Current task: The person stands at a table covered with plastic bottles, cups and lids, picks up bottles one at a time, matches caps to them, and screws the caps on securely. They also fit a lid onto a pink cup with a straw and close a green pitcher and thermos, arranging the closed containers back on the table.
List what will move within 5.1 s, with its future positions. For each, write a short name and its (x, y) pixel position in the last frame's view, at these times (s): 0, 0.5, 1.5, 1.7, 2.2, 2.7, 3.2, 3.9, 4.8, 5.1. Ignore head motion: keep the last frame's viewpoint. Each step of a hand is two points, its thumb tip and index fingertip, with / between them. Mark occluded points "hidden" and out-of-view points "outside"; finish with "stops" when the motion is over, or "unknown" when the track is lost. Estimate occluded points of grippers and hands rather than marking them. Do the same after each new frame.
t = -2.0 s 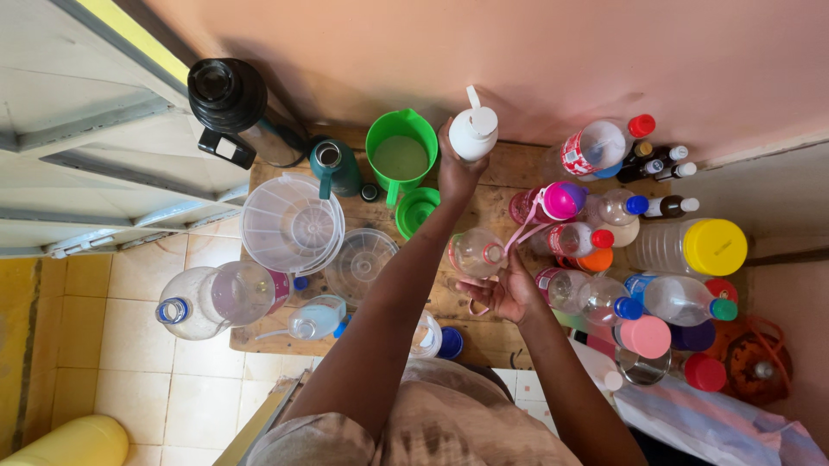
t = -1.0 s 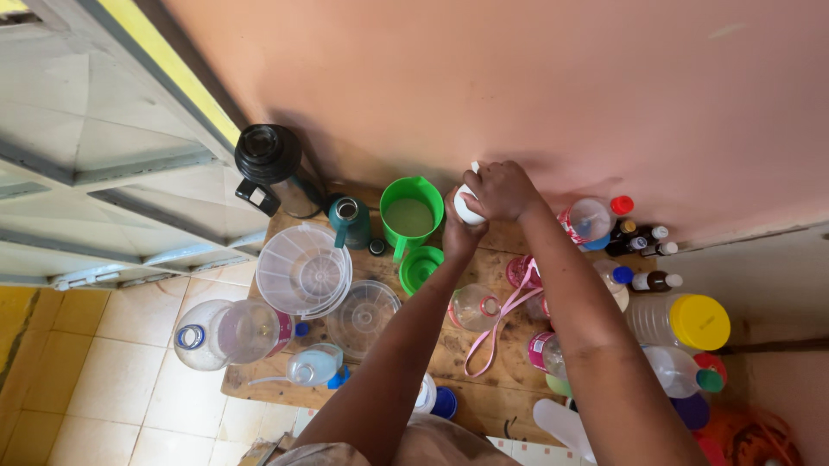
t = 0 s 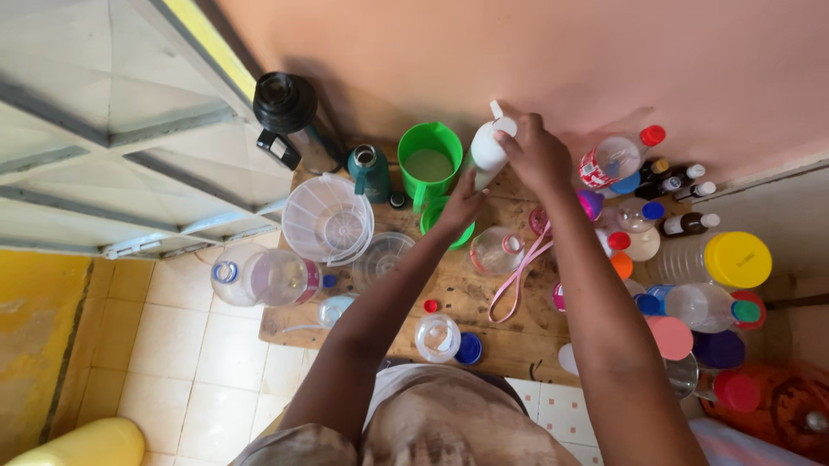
green pitcher lid: (442, 219) (453, 222) (445, 217) (454, 195) (453, 155) (441, 143) stops
left hand: (488, 189)/(479, 162) (454, 248)/(457, 234) (421, 232)/(421, 231) (428, 209)/(428, 206) (418, 176)/(418, 170) (450, 188)/(428, 186) (450, 181)/(442, 190) stops
right hand: (496, 134)/(523, 123) (507, 170)/(506, 170) (493, 192)/(496, 188) (476, 202)/(478, 183) (466, 163)/(457, 137) (457, 140)/(447, 123) (446, 148)/(449, 138) (448, 147)/(447, 138) (444, 137)/(448, 135) (446, 136)/(447, 133)

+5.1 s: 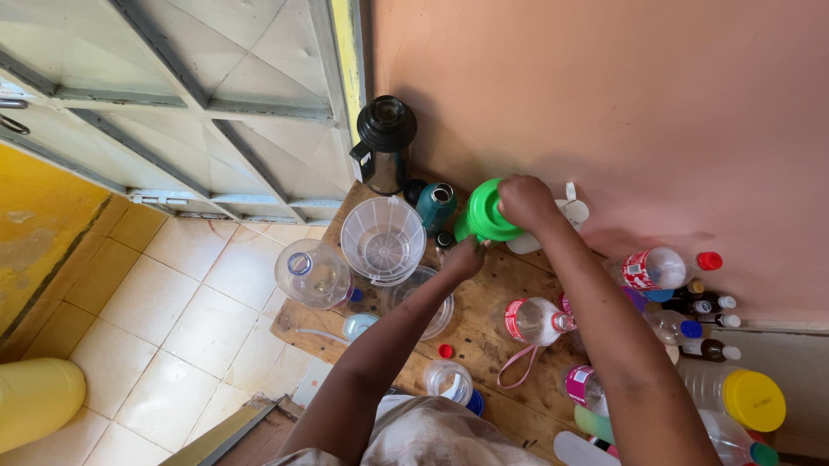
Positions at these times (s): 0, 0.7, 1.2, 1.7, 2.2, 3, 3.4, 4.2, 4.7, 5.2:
green pitcher lid: (494, 210) (493, 211) (495, 213) (495, 208) (497, 211) (499, 203) (493, 203) (499, 200) (498, 203) (507, 197)
left hand: (489, 241)/(477, 244) (490, 242)/(479, 245) (492, 243)/(481, 246) (491, 239)/(480, 244) (491, 241)/(481, 246) (500, 244)/(494, 247) (497, 247)/(492, 246) (499, 242)/(490, 253) (475, 245)/(472, 244) (448, 261)/(452, 247)
right hand: (504, 202)/(506, 199) (474, 225)/(498, 174) (469, 227)/(503, 173) (474, 209)/(512, 188) (485, 233)/(485, 190) (485, 237)/(480, 187) (470, 191)/(504, 182) (482, 184)/(524, 192) (484, 206)/(524, 199) (491, 240)/(506, 240)

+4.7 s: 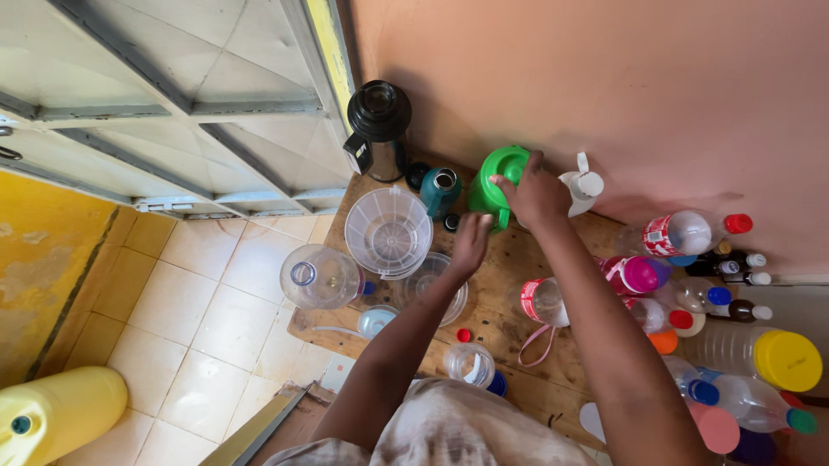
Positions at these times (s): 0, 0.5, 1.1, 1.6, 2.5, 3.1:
dark teal thermos stopper: (451, 221) (453, 224) (488, 231) (475, 178) (441, 183) (442, 174)
left hand: (487, 220)/(484, 218) (461, 237)/(464, 222) (498, 245)/(476, 218) (466, 211)/(416, 164) (463, 196)/(434, 161) (466, 196)/(438, 158)
right hand: (493, 179)/(536, 166) (503, 218)/(519, 215) (501, 221)/(500, 214) (481, 193)/(472, 160) (461, 189)/(439, 164) (442, 182)/(451, 148)

